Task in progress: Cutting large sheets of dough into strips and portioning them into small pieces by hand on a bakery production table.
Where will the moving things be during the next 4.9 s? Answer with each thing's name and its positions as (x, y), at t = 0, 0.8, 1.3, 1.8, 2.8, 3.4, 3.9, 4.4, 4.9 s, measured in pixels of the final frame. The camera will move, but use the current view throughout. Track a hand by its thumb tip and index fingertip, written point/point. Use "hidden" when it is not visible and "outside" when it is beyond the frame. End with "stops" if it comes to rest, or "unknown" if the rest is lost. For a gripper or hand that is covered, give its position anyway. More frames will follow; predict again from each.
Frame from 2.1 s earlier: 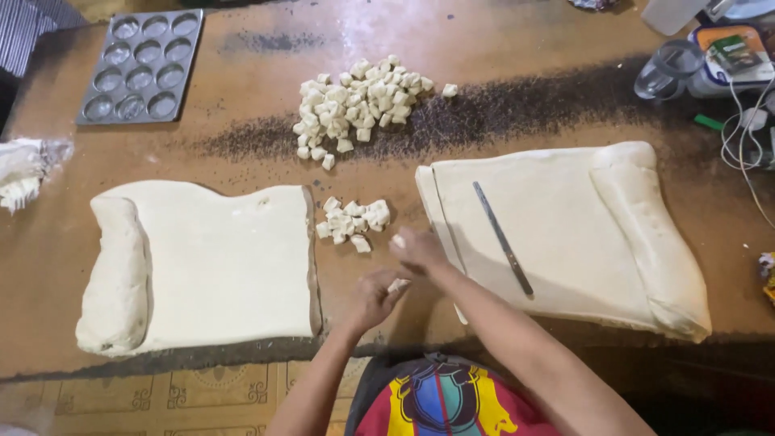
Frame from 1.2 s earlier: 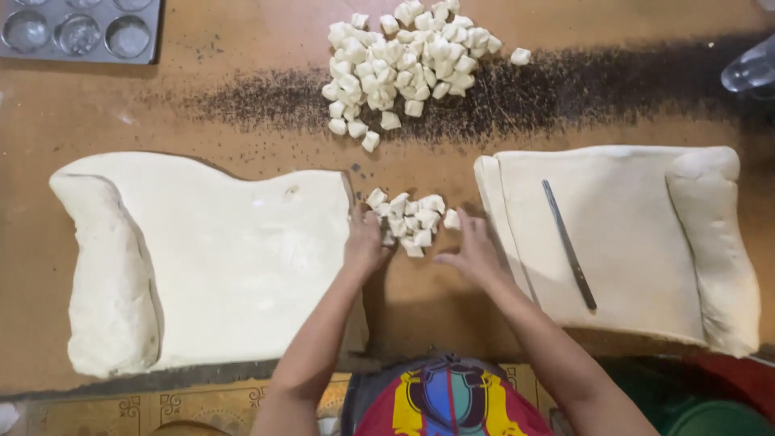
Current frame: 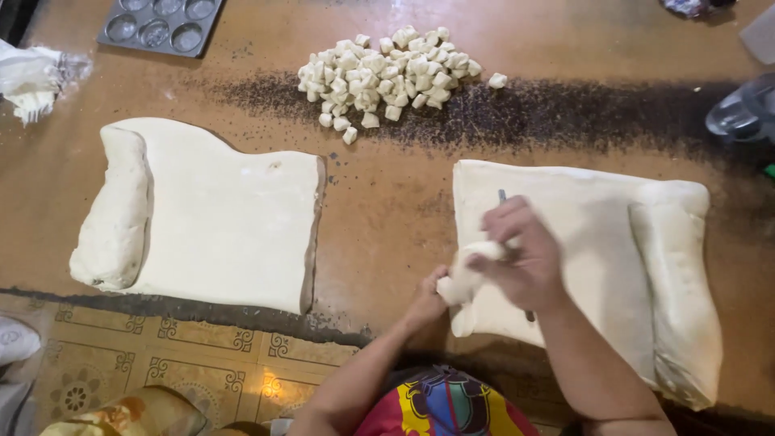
dough strip: (467, 269) (351, 237) (359, 256) (345, 265) (334, 262) (328, 258) (330, 263) (340, 263) (331, 264)
left hand: (458, 279)/(459, 257) (375, 229)/(374, 198) (414, 280)/(411, 280) (398, 256)/(405, 252) (389, 252)/(403, 204) (382, 251)/(397, 205) (394, 258)/(401, 242) (403, 271)/(394, 281) (382, 241)/(384, 248)
right hand: (465, 255)/(493, 245) (351, 222)/(357, 204) (410, 243)/(423, 243) (389, 248)/(395, 243) (387, 250)/(397, 225) (388, 249)/(400, 227) (408, 240)/(426, 224) (392, 237)/(412, 235) (365, 231)/(381, 221)

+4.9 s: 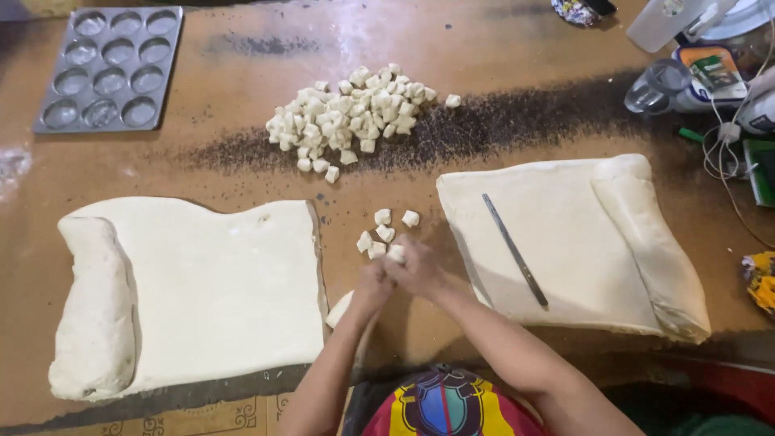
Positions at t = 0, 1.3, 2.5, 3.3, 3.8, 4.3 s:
dough strip: (343, 306) (381, 289) (396, 268) (396, 273) (417, 297) (396, 271)
left hand: (391, 270)/(393, 276) (383, 286)/(383, 285) (406, 283)/(407, 287) (406, 284)/(406, 267) (419, 288)/(412, 302) (397, 281)/(402, 276)
right hand: (377, 263)/(389, 251) (373, 253)/(388, 245) (390, 253)/(400, 249) (398, 273)/(404, 242) (404, 260)/(417, 248) (391, 251)/(401, 249)

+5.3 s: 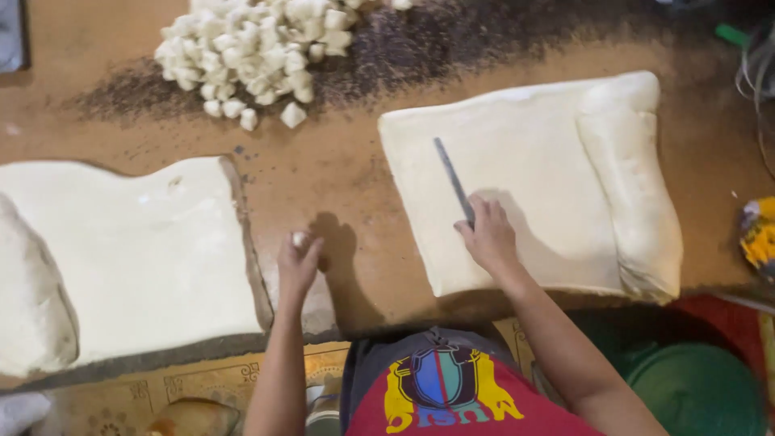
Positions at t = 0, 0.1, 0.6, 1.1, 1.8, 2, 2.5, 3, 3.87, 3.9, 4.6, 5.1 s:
long metal knife: (459, 191) (459, 189) (456, 205) (388, 107) (416, 124) (413, 121) (474, 243) (469, 250) (488, 274) (496, 304) (464, 147) (543, 257)
left hand: (319, 240)/(305, 232) (357, 251)/(355, 250) (453, 327)/(465, 301) (359, 283)/(370, 253) (346, 252)/(331, 244) (344, 250)/(330, 244) (344, 250)/(329, 243) (343, 250)/(328, 244) (341, 247)/(327, 244) (341, 247)/(326, 243) (335, 247)/(324, 242) (417, 304)/(409, 283)
right hand: (453, 222)/(463, 200) (467, 225)/(473, 213) (461, 244)/(458, 242) (417, 178)/(403, 138) (434, 188)/(427, 149) (431, 187)/(423, 149) (485, 311)/(480, 270) (490, 313)/(481, 273) (509, 340)/(494, 291) (517, 363)/(502, 315) (479, 211)/(473, 167) (530, 348)/(546, 307)

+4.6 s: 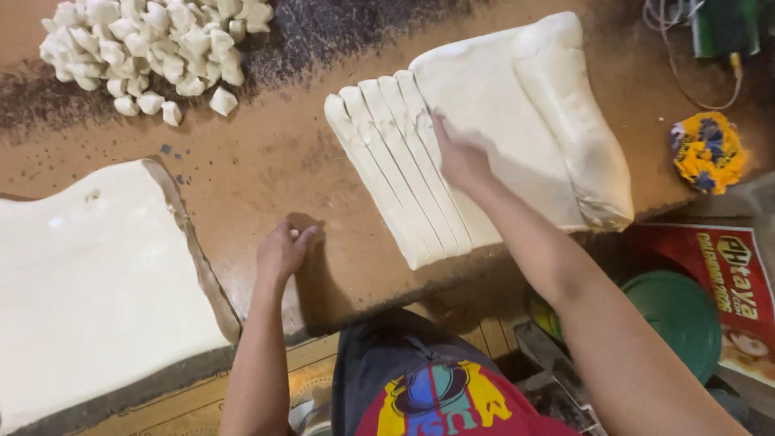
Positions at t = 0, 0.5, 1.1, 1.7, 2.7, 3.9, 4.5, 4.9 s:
long metal knife: (425, 102) (521, 195) (468, 120) stops
dough strip: (373, 184) (373, 184) (379, 177) (378, 225) (245, 246) (271, 240) (254, 249) (227, 246)
left hand: (309, 227)/(295, 224) (409, 262)/(396, 243) (320, 233)/(320, 219) (324, 242)/(324, 223) (320, 221)/(320, 223) (361, 223)/(364, 223) (327, 227)/(333, 228) (280, 209)/(270, 167)
right hand: (453, 159)/(439, 114) (527, 282)/(535, 240) (338, 97)/(342, 88) (471, 140)/(475, 138) (301, 178)/(318, 176) (329, 188)/(348, 180) (309, 189)/(329, 178) (262, 216)/(259, 204)

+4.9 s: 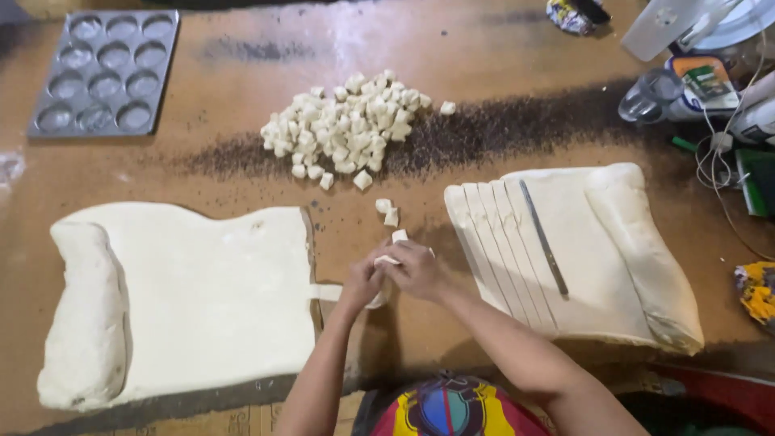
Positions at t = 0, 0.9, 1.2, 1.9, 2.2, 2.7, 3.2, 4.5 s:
dough strip: (333, 292) (353, 289) (342, 296) (325, 293) (319, 289) (394, 284) (372, 286) (404, 281)
left hand: (384, 271)/(388, 237) (422, 291)/(417, 290) (391, 281)/(396, 251) (373, 272)/(376, 267) (377, 286)/(375, 267) (417, 292)/(416, 301) (404, 274)/(405, 279) (408, 283)/(406, 290)
right hand: (376, 271)/(376, 261) (409, 270)/(413, 247) (387, 282)/(388, 270) (362, 267)/(368, 258) (376, 269)/(375, 238) (404, 264)/(413, 250) (394, 265)/(400, 257) (398, 260)/(407, 254)

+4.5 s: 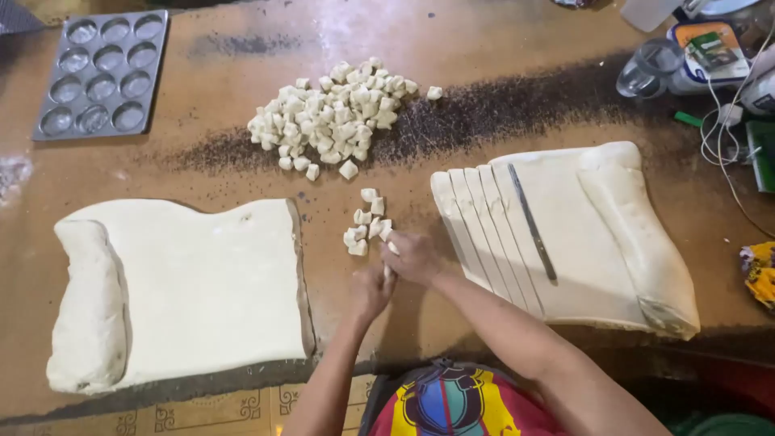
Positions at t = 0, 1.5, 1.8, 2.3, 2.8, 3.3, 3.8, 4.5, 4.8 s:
dough strip: (387, 271) (395, 260) (408, 261) (393, 248) hidden hidden hidden hidden hidden
dough strip: (457, 233) (457, 233) (457, 233) (457, 233) (457, 233) (457, 233) (457, 233) (500, 231) (426, 273)
bunch of dough pieces: (368, 222) (368, 222) (368, 222) (368, 222) (382, 224) (420, 99) (420, 99) hidden hidden
left hand: (393, 273)/(391, 280) (419, 275)/(414, 256) (409, 273)/(408, 263) (395, 253)/(394, 247) (365, 254)/(351, 223) (382, 262)/(375, 224) (416, 201)/(401, 192) (482, 270)/(480, 264) (421, 297)/(418, 265)
right hand: (380, 250)/(390, 244) (410, 275)/(411, 244) (398, 266)/(405, 260) (379, 252)/(382, 240) (398, 247)/(410, 205) (417, 169)/(424, 147) (418, 197)/(416, 175) (508, 213)/(515, 198) (503, 257)/(490, 227)

